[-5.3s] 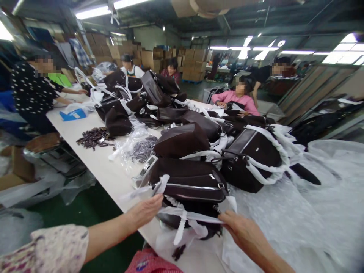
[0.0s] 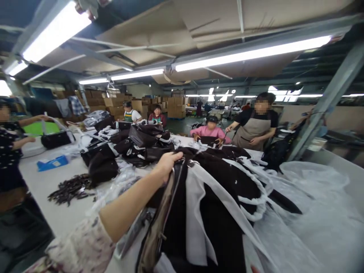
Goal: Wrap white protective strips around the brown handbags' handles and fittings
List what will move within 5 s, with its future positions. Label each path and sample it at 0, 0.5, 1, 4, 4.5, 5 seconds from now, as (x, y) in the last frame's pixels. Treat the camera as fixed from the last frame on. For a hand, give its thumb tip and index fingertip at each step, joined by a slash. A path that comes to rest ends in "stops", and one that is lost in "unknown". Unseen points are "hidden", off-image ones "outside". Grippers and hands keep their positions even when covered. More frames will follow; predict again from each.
dark brown handbag with white-wrapped handles: (196, 216) (229, 168) (193, 165) (190, 173) stops
dark brown handbag with white-wrapped handles: hidden (174, 184) (163, 181) (171, 239) (162, 250) (167, 249)
left hand: (188, 151)/(187, 155) (206, 126)/(200, 122) (169, 183)/(172, 179) unknown

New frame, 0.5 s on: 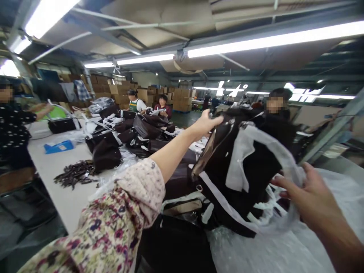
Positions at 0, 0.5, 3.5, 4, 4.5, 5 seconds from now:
dark brown handbag with white-wrapped handles: (245, 171) (199, 162) (196, 171) stops
dark brown handbag with white-wrapped handles: (179, 180) (167, 175) (174, 240) (169, 263) (172, 254) (174, 225)
left hand: (221, 121)/(214, 116) (172, 178)/(175, 174) unknown

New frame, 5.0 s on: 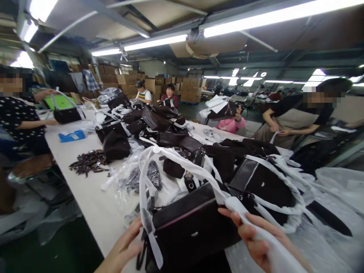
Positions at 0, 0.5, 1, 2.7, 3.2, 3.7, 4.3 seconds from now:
dark brown handbag with white-wrapped handles: (193, 227) (164, 200) (175, 206) (173, 214) (184, 211) (188, 214) (195, 220)
left hand: (141, 237)/(149, 219) (111, 252)/(114, 250) (143, 263)/(146, 260) outside unknown
right hand: (245, 215)/(222, 209) (191, 159)/(183, 157) (197, 177)/(195, 173) (154, 269)/(157, 263) (186, 219)/(188, 218) outside outside

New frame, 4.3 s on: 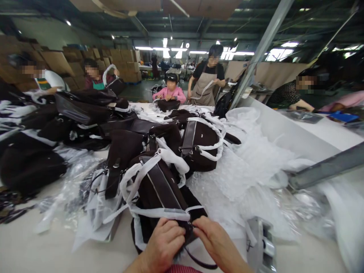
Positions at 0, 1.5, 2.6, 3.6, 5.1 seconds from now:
white protective strip: hidden hidden hidden (229, 258) outside
left hand: (183, 241)/(186, 242) (179, 254)/(190, 265) (191, 239)/(193, 246) (203, 231)/(203, 236) (198, 232)/(201, 237)
right hand: (195, 229)/(192, 237) (188, 261)/(185, 263) (234, 238)/(224, 234) (227, 260)/outside outside

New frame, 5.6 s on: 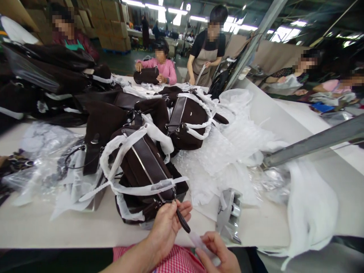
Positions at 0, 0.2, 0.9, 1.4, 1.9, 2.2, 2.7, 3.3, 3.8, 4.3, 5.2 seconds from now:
dark brown handbag with white-wrapped handles: (145, 167) (145, 167) (144, 168) (143, 168) (143, 168) (144, 166) (140, 167) (137, 167) (137, 167) (135, 167) (134, 165)
white protective strip: (198, 243) (199, 246) (198, 237) (201, 247) (207, 239) (209, 239) (213, 234) (203, 243) (194, 251) (206, 243) (203, 246)
left hand: (176, 201)/(178, 205) (177, 201)/(179, 205) (180, 203)/(178, 206) (180, 203)/(178, 205) (182, 218)/(186, 227) (183, 226)/(192, 213) (185, 214)/(191, 217) (185, 214)/(182, 220) (184, 212)/(181, 218) (170, 236)/(183, 223) (169, 210)/(173, 216)

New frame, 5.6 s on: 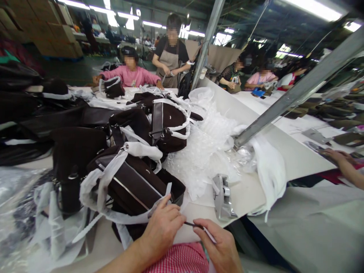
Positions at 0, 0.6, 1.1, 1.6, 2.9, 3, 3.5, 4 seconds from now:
white protective strip: (210, 237) (215, 254) (207, 237) (206, 242) (197, 253) (198, 255) (191, 255) (179, 243)
left hand: (183, 222)/(188, 223) (190, 224)/(189, 233) (189, 225)/(190, 234) (188, 225)/(188, 235) (172, 229)/(177, 224) (168, 234)/(177, 219) (169, 221)/(172, 228) (162, 223)/(171, 220)
right hand: (195, 230)/(192, 225) (204, 247)/(202, 246) (205, 238)/(212, 252) (204, 245)/(210, 255) (180, 243)/(183, 251) (180, 248)/(186, 256) (176, 248)/(184, 256) (162, 225)/(166, 229)

